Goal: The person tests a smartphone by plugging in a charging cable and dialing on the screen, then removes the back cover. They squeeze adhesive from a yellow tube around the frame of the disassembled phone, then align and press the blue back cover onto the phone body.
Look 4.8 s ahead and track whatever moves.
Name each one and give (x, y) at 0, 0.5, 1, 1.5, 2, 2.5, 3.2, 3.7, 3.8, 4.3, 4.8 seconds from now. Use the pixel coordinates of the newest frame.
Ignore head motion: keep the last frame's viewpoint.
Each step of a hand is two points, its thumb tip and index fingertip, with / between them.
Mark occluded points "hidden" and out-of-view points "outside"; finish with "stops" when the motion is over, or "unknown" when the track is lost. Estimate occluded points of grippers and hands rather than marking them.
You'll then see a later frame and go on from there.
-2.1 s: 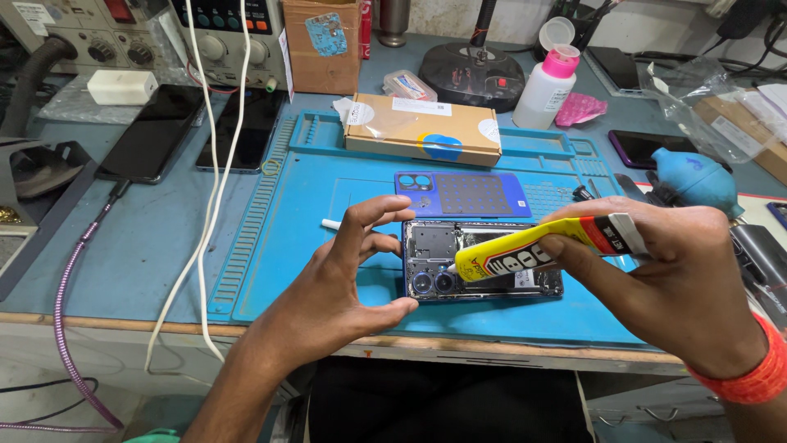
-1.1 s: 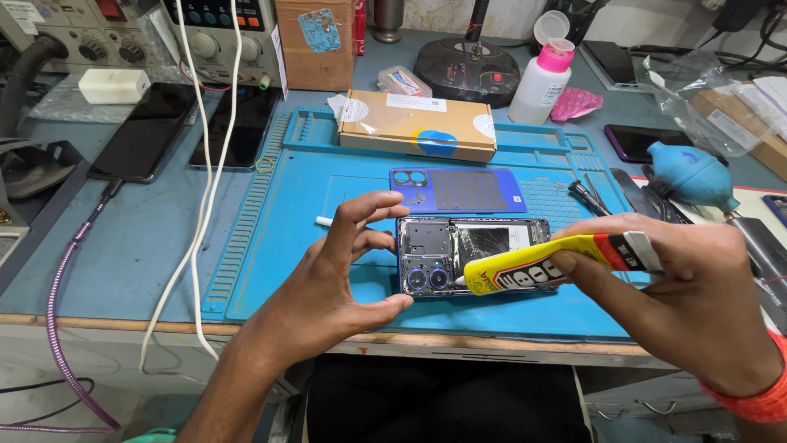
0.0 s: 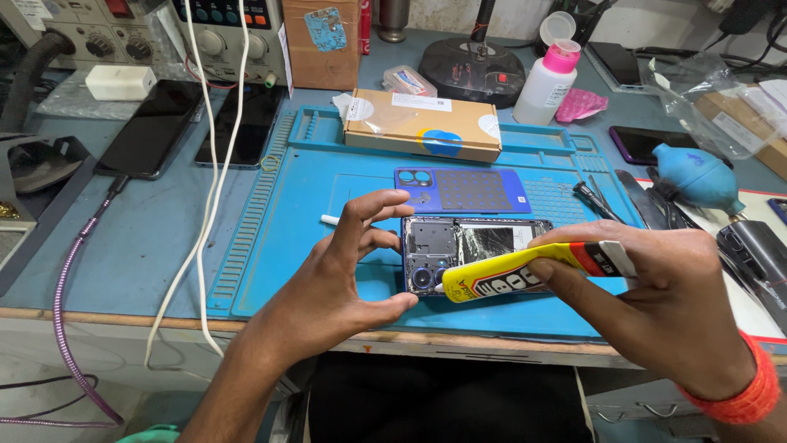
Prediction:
yellow adhesive tube: (531, 269) (515, 267) (505, 251) (522, 243) (530, 252) (531, 260) (519, 266) (554, 233) (535, 220) (266, 282) (210, 276)
small white tube cap: (330, 220) (330, 220) (330, 220) (330, 220) (330, 220) (330, 220) (330, 220) (330, 220) (330, 220) (330, 220) (362, 193)
left hand: (416, 308)/(402, 196) (417, 306)/(403, 194) (417, 305)/(403, 195) (418, 303)/(403, 194) (418, 304)/(403, 194) (418, 305)/(402, 194) (414, 309)/(410, 201) (416, 290)/(388, 190) (429, 283)/(386, 196) (172, 280)/(274, 220) (173, 245)/(235, 220)
right hand: (542, 268)/(540, 234) (524, 265)/(525, 226) (513, 252)/(513, 218) (532, 240)/(533, 207) (541, 251)/(546, 216) (545, 258)/(546, 221) (532, 267)/(524, 240) (603, 223)/(574, 196) (612, 219)/(561, 203) (343, 328)/(309, 303) (332, 241)/(331, 239)

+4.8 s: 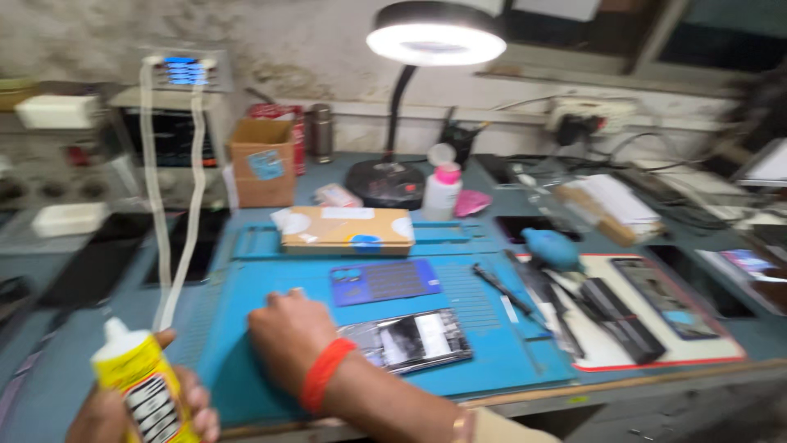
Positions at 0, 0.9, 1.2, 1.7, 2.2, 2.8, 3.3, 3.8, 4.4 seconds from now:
yellow adhesive tube: (145, 396) (402, 428) (405, 425) (404, 426) (406, 426) (411, 432) (402, 429) (397, 442) outside
small white tube cap: (296, 293) (440, 300) (437, 308) (433, 311) (437, 315) (439, 318) (431, 360) (431, 384) (424, 405)
left hand: (108, 369)/(174, 335) (385, 381)/(423, 361) (384, 388)/(423, 363) (378, 386)/(416, 359) (377, 388)/(414, 358) (385, 388)/(428, 376) (394, 399)/(412, 378) (396, 407)/(411, 395) (395, 433)/(401, 395)
right hand: (272, 341)/(270, 340) (454, 287)/(437, 277) (453, 294)/(436, 284) (449, 298)/(433, 289) (448, 304)/(433, 293) (452, 311)/(436, 300) (447, 388)/(437, 361) (438, 382)/(436, 374) (429, 403)/(448, 402)

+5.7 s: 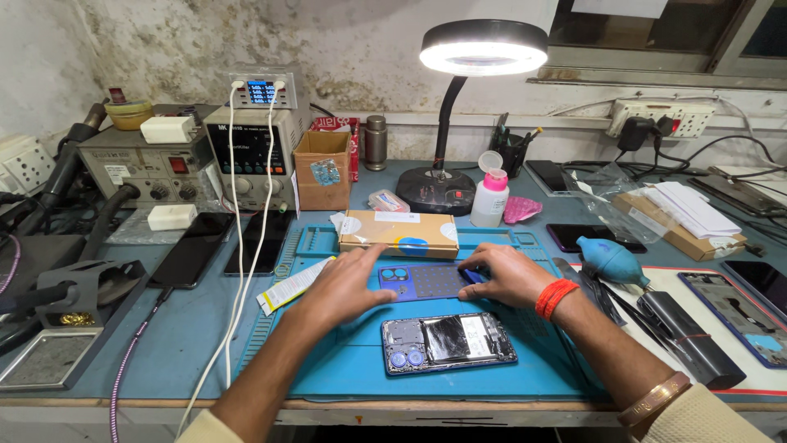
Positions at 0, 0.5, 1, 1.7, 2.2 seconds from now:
blue phone back cover: (430, 282) (431, 279) (433, 259) (437, 285) (439, 335)
left hand: (393, 298)/(382, 248) (395, 309)/(406, 233) (390, 253)/(391, 235) (392, 316)/(394, 265) (386, 377)/(390, 325)
right hand: (462, 299)/(462, 269) (466, 299)/(462, 237) (488, 248)/(480, 257) (476, 323)/(445, 288) (470, 367)/(435, 330)

